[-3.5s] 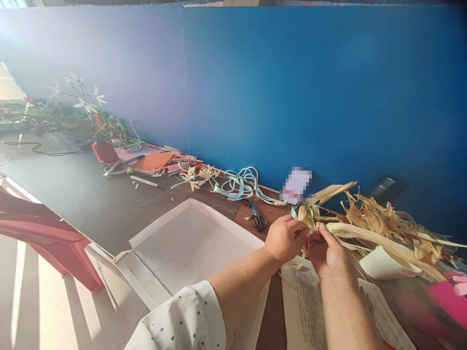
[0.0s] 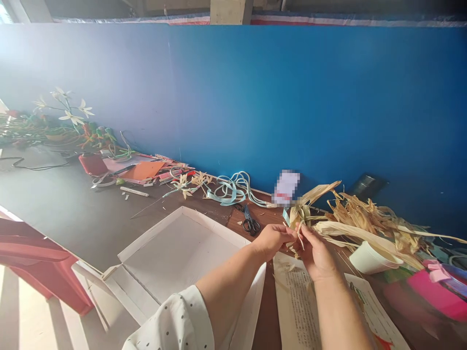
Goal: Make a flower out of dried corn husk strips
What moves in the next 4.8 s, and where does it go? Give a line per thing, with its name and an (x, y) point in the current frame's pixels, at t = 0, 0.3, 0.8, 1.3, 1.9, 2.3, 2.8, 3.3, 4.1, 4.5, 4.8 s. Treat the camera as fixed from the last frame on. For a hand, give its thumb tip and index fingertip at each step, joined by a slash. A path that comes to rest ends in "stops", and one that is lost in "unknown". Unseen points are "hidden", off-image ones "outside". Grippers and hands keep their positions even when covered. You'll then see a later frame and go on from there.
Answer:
small bunch of corn husk strips: (298, 236) (299, 237) (297, 238) (296, 237) (294, 237) (294, 236) (295, 237) (296, 238) (289, 235) stops
left hand: (300, 236)/(298, 239) (301, 236)/(298, 238) (301, 236)/(297, 238) (291, 222)/(292, 229) (291, 226)/(291, 228) (290, 229)/(293, 229) (293, 232)/(293, 233) (291, 236)/(289, 237) (292, 224)/(290, 225) stops
right hand: (302, 225)/(300, 225) (300, 226)/(300, 226) (298, 226)/(300, 225) (298, 227)/(299, 226) stops

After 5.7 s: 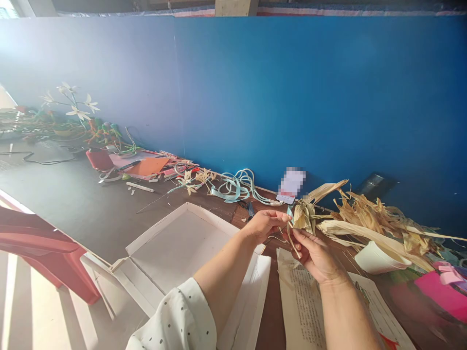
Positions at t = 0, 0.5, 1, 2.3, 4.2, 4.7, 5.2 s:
small bunch of corn husk strips: (288, 232) (287, 232) (289, 231) (288, 231) (294, 232) (297, 225) (297, 223)
left hand: (292, 218)/(291, 220) (291, 217)/(290, 219) (292, 216)/(288, 219) (294, 217)/(289, 221) (293, 226)/(301, 224) stops

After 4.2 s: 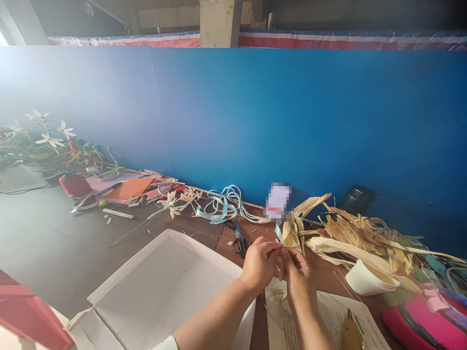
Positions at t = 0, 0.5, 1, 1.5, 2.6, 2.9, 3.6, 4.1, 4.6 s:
small bunch of corn husk strips: (280, 257) (283, 248) (283, 246) (284, 254) (273, 253) (272, 252) (270, 254) stops
left hand: (278, 250)/(286, 247) (278, 252)/(284, 244) (279, 254)/(285, 245) (280, 257)/(286, 247) (276, 242)/(272, 244) (275, 240)/(273, 242) (273, 243)/(272, 242) (273, 242)/(271, 242) (273, 238)/(267, 243)
right hand: (283, 249)/(281, 249) (284, 249)/(282, 251) (284, 249)/(281, 251) (284, 249)/(280, 251) (273, 250)/(270, 249) (272, 250)/(270, 249) (271, 250)/(268, 248) (270, 250)/(269, 247) (274, 249)/(267, 248)

